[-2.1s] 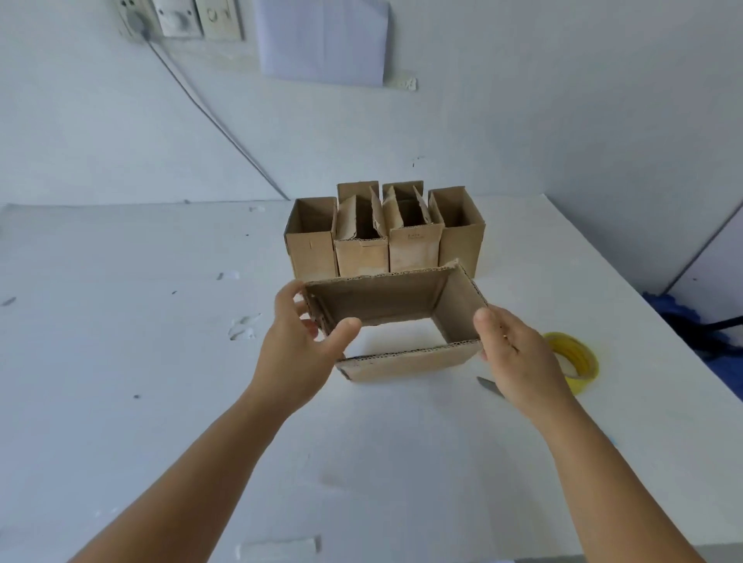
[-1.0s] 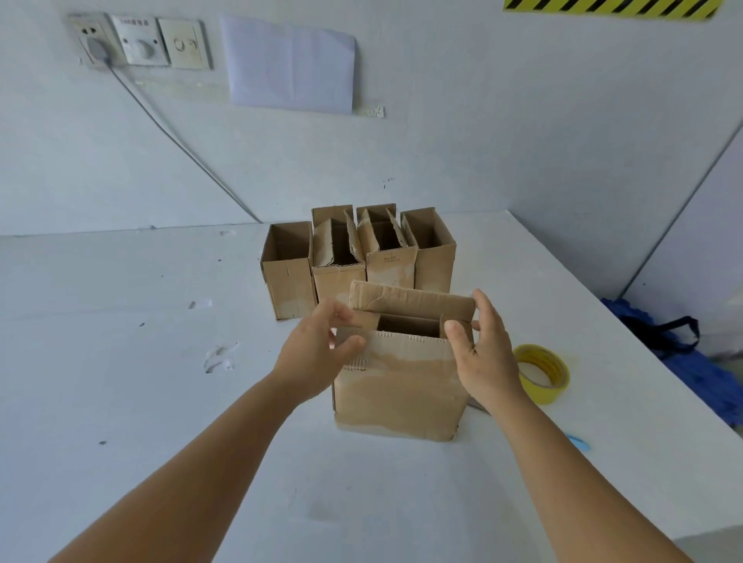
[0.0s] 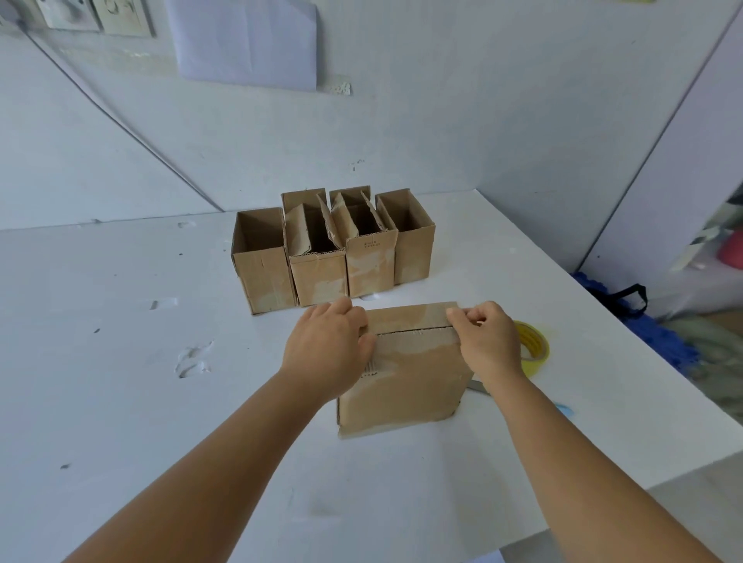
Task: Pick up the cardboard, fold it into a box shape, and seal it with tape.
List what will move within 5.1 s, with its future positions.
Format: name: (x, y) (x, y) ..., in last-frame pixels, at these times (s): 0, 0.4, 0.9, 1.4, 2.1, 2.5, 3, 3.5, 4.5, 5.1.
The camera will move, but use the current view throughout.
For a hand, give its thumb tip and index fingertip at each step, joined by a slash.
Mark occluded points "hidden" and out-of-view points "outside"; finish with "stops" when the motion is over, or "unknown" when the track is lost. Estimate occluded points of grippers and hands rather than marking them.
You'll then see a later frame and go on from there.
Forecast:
yellow tape roll: (521, 349) (521, 349) (528, 348) (528, 342) (457, 266) (447, 266) (426, 278) (406, 297) (402, 302) (391, 308)
left hand: (373, 318)/(371, 315) (438, 357)/(417, 300) (476, 352)/(448, 303) (477, 352)/(451, 302) (426, 332)/(429, 315) (423, 280)/(423, 318) (384, 312)/(391, 312) (356, 322)/(369, 331) (302, 338)/(313, 351) (316, 356)/(317, 387)
right hand: (453, 307)/(464, 321) (459, 307)/(459, 308) (522, 344)/(499, 316) (498, 351)/(491, 340) (439, 282)/(448, 272) (427, 290)/(437, 284) (432, 286)/(453, 249) (411, 298)/(420, 252) (414, 300)/(408, 274) (409, 304)/(402, 291)

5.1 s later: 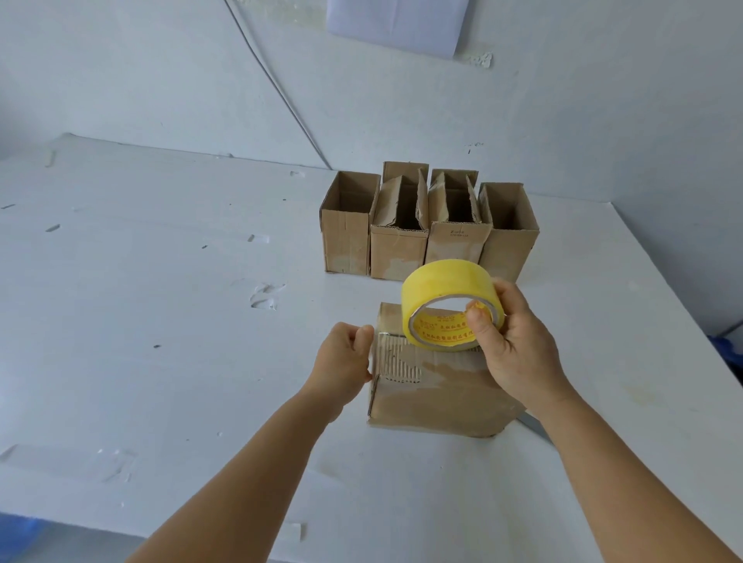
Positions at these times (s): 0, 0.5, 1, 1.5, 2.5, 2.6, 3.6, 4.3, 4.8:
wide brown cardboard box: (445, 374) (446, 373) (453, 371) (458, 370) (439, 357) (439, 358) (434, 362) (437, 377) (441, 377)
yellow tape roll: (452, 304) (454, 300) (495, 305) (598, 346) (582, 365) (578, 366) (607, 384) (614, 384) (578, 366)
left hand: (364, 327)/(356, 356) (433, 341)/(407, 285) (442, 375)/(417, 283) (444, 373)/(425, 287) (564, 390)/(535, 306) (562, 392)/(536, 301) (552, 381)/(532, 310) (543, 348)/(555, 318) (542, 336)/(598, 328)
right hand: (473, 306)/(471, 290) (474, 303)/(473, 289) (510, 308)/(510, 280) (568, 293)/(567, 303) (547, 320)/(550, 331) (545, 319)/(546, 331) (583, 346)/(567, 351) (595, 339)/(593, 344) (593, 338)/(593, 337)

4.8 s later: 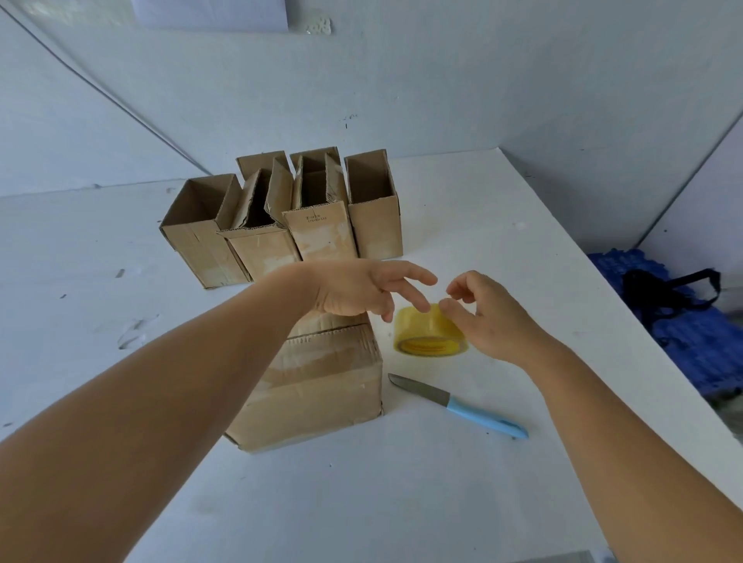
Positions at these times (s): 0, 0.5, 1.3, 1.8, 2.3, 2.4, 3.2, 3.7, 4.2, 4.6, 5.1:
wide brown cardboard box: (300, 378) (301, 378) (301, 381) (304, 385) (308, 384) (309, 386) (308, 389) (310, 394) (311, 395) (312, 393) (303, 392)
yellow tape roll: (431, 330) (422, 329) (418, 329) (423, 318) (425, 323) (426, 318) (438, 344) (482, 339) (521, 352) (518, 358) (518, 358)
knife with light blue handle: (457, 405) (458, 402) (500, 351) (480, 388) (476, 387) (475, 387) stops
left hand: (384, 310)/(437, 287) (383, 307)/(426, 272) (393, 305)/(423, 261) (394, 300)/(419, 243) (397, 302)/(418, 243) (398, 303)/(419, 244) (411, 323)/(429, 257) (411, 317)/(417, 244) (396, 308)/(412, 248) (377, 306)/(412, 249) (374, 314)/(365, 274)
right hand: (443, 296)/(447, 294) (430, 404)/(428, 379) (459, 316)/(427, 289) (430, 363)/(404, 356) (412, 342)/(452, 322) (408, 330)/(447, 314) (448, 311)/(445, 312) (492, 313)/(485, 316) (474, 353)/(473, 345) (415, 300)/(409, 325) (389, 328)/(399, 346)

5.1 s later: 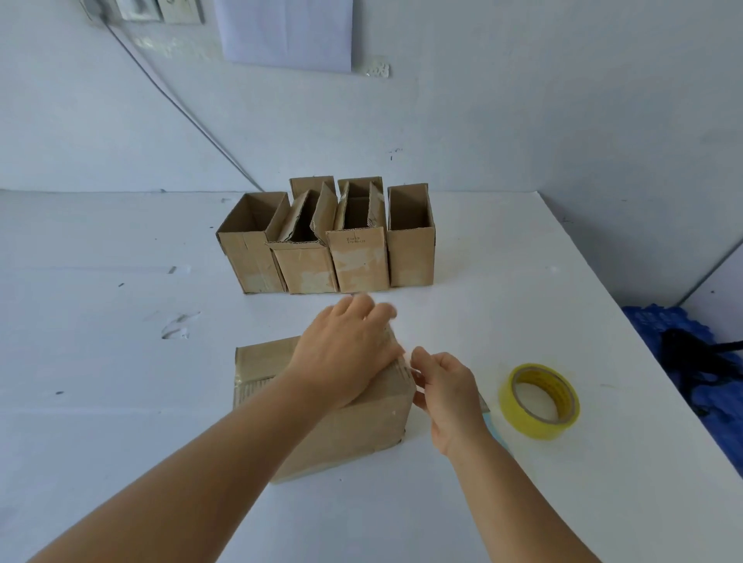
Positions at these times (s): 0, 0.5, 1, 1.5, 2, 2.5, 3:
wide brown cardboard box: (327, 400) (326, 398) (321, 397) (322, 398) (243, 352) (63, 296) (98, 264)
left hand: (402, 336)/(397, 297) (373, 349)/(377, 320) (297, 382)/(279, 329) (265, 374)/(285, 382) (175, 360)/(115, 299) outside/(33, 314) (61, 305)/(77, 292)
right hand: (414, 352)/(422, 370) (408, 367)/(420, 381) (394, 352)/(390, 328) (389, 344)/(378, 346) (332, 309)/(297, 322) (91, 320)/(104, 301) (126, 308)/(135, 267)

